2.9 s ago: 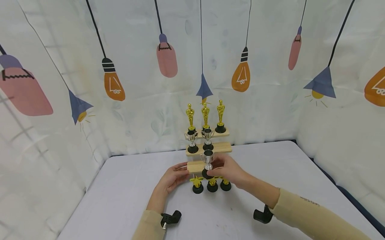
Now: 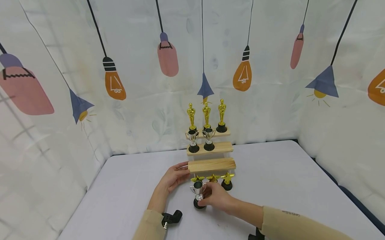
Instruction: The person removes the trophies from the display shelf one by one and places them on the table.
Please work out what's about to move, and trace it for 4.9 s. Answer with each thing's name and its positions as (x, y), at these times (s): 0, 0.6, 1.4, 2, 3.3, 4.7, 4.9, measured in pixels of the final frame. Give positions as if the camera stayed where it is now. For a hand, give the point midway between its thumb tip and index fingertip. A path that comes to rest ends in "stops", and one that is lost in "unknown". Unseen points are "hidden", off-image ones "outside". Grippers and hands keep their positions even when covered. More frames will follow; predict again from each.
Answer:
right hand: (193, 202) (193, 203) (193, 200) (193, 200) (204, 196) (208, 150) (209, 146)

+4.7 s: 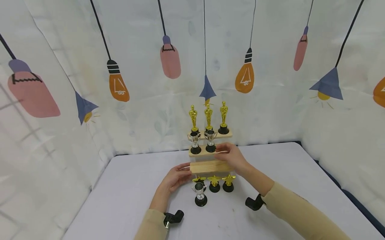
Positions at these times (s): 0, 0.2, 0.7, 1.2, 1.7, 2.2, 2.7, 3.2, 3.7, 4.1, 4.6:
silver cup trophy: (211, 141) (211, 141) (211, 141) (211, 142) (210, 142) (210, 142) (211, 142) (213, 142) (213, 145) (215, 151) (217, 159)
right hand: (210, 152) (211, 148) (209, 144) (207, 144) (204, 145) (204, 146) (205, 145) (206, 145) (207, 150) (209, 156) (211, 165)

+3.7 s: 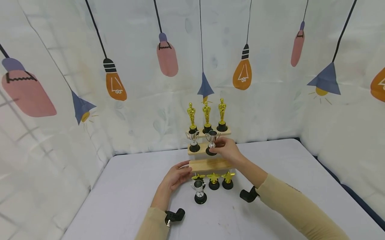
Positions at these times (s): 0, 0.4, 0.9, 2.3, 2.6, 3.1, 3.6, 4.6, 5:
silver cup trophy: (212, 143) (214, 149) (215, 157) (217, 185) (217, 186) (218, 188) stops
right hand: (206, 148) (208, 154) (209, 162) (211, 192) (211, 192) (211, 195) stops

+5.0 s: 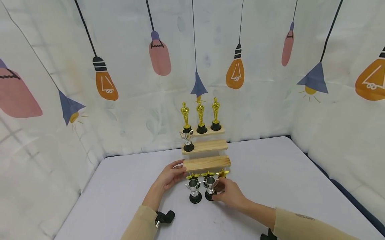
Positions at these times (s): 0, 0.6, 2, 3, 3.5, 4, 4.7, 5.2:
right hand: (207, 196) (214, 191) (205, 158) (191, 146) (187, 146) (183, 144) stops

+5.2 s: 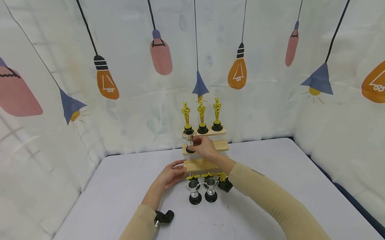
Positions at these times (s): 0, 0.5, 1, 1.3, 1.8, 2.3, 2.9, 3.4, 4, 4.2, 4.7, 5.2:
silver cup trophy: (189, 141) (190, 142) (190, 142) (192, 143) (194, 145) (197, 146) (201, 149) (204, 154) (215, 163) (218, 166) (224, 175) (230, 179)
right hand: (184, 145) (184, 146) (184, 146) (185, 147) (188, 149) (191, 151) (194, 154) (199, 161) (209, 169) (212, 173) (218, 181) (223, 185)

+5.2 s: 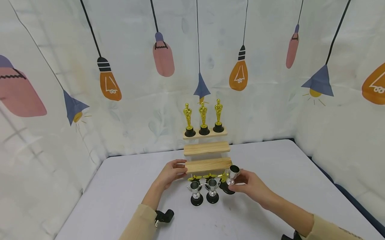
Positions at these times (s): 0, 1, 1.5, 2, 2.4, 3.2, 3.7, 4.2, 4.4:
silver cup trophy: (232, 180) (232, 189) stops
right hand: (225, 186) (226, 196) (224, 199) (223, 199) (224, 197) (230, 188) (234, 163) (228, 149) (226, 145)

